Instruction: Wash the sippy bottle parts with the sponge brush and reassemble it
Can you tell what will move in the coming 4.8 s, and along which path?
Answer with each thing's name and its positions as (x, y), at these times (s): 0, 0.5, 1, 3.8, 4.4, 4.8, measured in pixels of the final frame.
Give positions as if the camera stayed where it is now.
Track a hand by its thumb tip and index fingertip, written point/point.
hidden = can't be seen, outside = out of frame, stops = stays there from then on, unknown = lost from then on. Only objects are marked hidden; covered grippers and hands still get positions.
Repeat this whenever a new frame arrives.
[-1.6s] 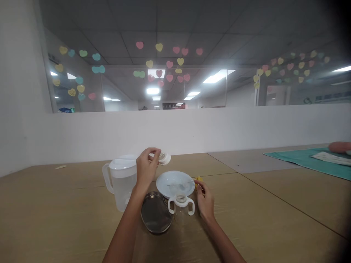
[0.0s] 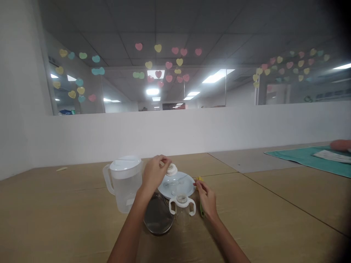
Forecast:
translucent plastic pitcher: (127, 185) (127, 185) (127, 185) (138, 172) (151, 173) (143, 171)
white screw collar ring: (172, 169) (199, 190) (195, 205) (181, 189) stops
clear silicone nipple: (172, 167) (201, 188) (203, 184) hidden hidden hidden
left hand: (171, 160)/(171, 162) (204, 193)/(207, 188) (203, 176)/(200, 182) (150, 155)/(150, 153) (145, 152)/(147, 153) (137, 152)/(140, 151)
right hand: (198, 183)/(195, 180) (195, 191)/(197, 180) (189, 200)/(192, 193) (191, 188)/(191, 185) (193, 187)/(191, 187) (194, 187)/(191, 188)

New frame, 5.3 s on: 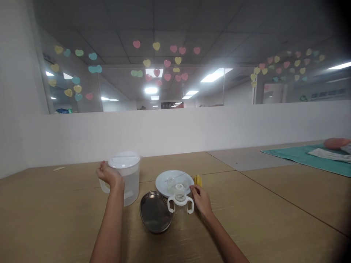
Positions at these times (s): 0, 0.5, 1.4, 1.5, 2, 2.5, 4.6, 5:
yellow sponge brush with green handle: (198, 181) (198, 181) (198, 185) (198, 184) (197, 185) (198, 185) (191, 178) (188, 181)
left hand: (106, 164)/(105, 161) (109, 162)/(111, 161) (179, 184)/(176, 189) (179, 184)/(175, 189) (178, 185)/(173, 190) (177, 187)/(175, 192) unknown
right hand: (192, 186)/(189, 188) (195, 185)/(191, 187) (198, 197)/(198, 190) (198, 197)/(198, 190) (198, 196)/(197, 192) (197, 197)/(196, 194) (204, 189)/(198, 182) (203, 190)/(200, 186)

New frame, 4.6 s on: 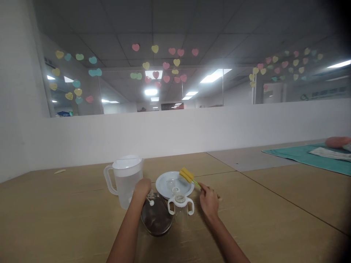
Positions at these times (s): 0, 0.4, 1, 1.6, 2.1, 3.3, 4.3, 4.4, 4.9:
yellow sponge brush with green handle: (191, 179) (188, 182) (189, 176) (189, 177) (183, 181) (186, 178) (186, 179) (186, 181) (181, 175)
clear dome bottle cap: (170, 184) (170, 184) hidden hidden (168, 172) (149, 201) hidden hidden (150, 205)

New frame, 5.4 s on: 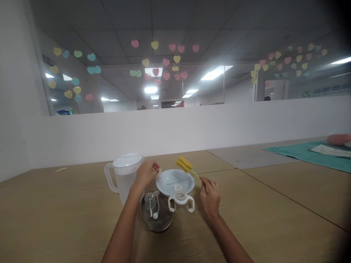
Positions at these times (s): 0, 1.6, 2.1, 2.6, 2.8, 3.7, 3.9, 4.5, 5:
yellow sponge brush with green handle: (189, 167) (188, 171) (190, 172) (189, 172) (189, 172) (183, 176) (184, 175) (187, 175) (187, 175)
white screw collar ring: (178, 188) (178, 188) (177, 187) (177, 184) (177, 183) (160, 194) (163, 201) (166, 212) (167, 212)
clear silicone nipple: (159, 175) hidden (163, 214) (163, 214) (163, 214) (163, 214) hidden hidden hidden

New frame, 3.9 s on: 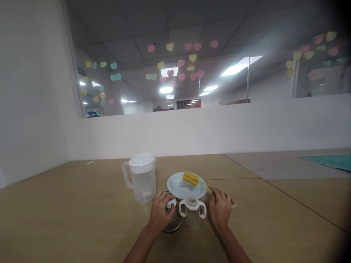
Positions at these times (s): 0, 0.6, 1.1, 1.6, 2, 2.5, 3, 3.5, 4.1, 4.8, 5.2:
yellow sponge brush with green handle: (195, 180) (198, 181) (199, 180) (201, 179) (203, 179) (203, 178) (202, 178) (202, 179) (202, 179) (195, 175) (190, 186)
clear sippy bottle with white handles: (192, 210) (192, 210) (192, 210) (192, 210) (192, 210) (192, 210) (192, 210) (192, 210) (199, 212) (174, 176) (178, 179)
white screw collar ring: (172, 204) (174, 215) (176, 216) (170, 201) (167, 208) (173, 207) (174, 217) stops
left hand: (172, 203)/(175, 200) (177, 214)/(180, 206) (172, 209)/(175, 200) (168, 195)/(166, 192) (166, 194)/(162, 190) (169, 198)/(171, 195) (173, 208)/(178, 202) (176, 210)/(179, 201) (204, 219)/(196, 202) (181, 181)/(178, 166) (182, 188)/(190, 178)
right hand: (214, 193)/(210, 188) (217, 195)/(212, 189) (217, 195)/(212, 189) (218, 195)/(214, 189) (219, 195)/(215, 188) (219, 195)/(215, 189) (219, 195)/(215, 189) (218, 195)/(215, 188) (219, 195)/(215, 188) (218, 194)/(210, 186) (208, 197)/(197, 189)

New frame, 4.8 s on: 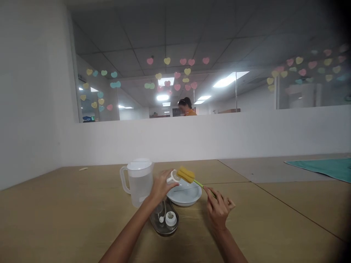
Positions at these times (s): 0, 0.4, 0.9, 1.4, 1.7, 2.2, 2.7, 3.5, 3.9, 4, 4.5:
yellow sponge brush with green handle: (190, 178) (186, 188) (207, 188) (204, 197) (203, 189) stops
clear sippy bottle with white handles: (171, 180) (174, 183) (181, 185) (195, 215) (192, 216) stops
clear straw with white weight: (162, 217) (162, 217) (162, 217) (162, 217) hidden hidden hidden (179, 190) (181, 194) (182, 193) (183, 192)
thin wire straw brush: (181, 190) (181, 190) (181, 190) (181, 190) (181, 190) (181, 188) (185, 185) (192, 190) (190, 189) stops
left hand: (178, 183)/(175, 169) (179, 191)/(186, 181) (184, 183)/(175, 169) (198, 219)/(191, 197) (165, 200)/(170, 201) (165, 207)/(168, 207) (163, 200)/(165, 203) (177, 190)/(180, 187) (180, 194)/(184, 194) stops
right hand: (212, 195)/(205, 188) (202, 199)/(192, 191) (218, 205)/(216, 198) (206, 207)/(206, 201) (205, 192)/(206, 188) (197, 186)/(196, 184) (205, 183)/(206, 179) (212, 190)/(215, 191) (210, 186)/(209, 185) (210, 184)/(208, 184) (216, 186)/(212, 187)

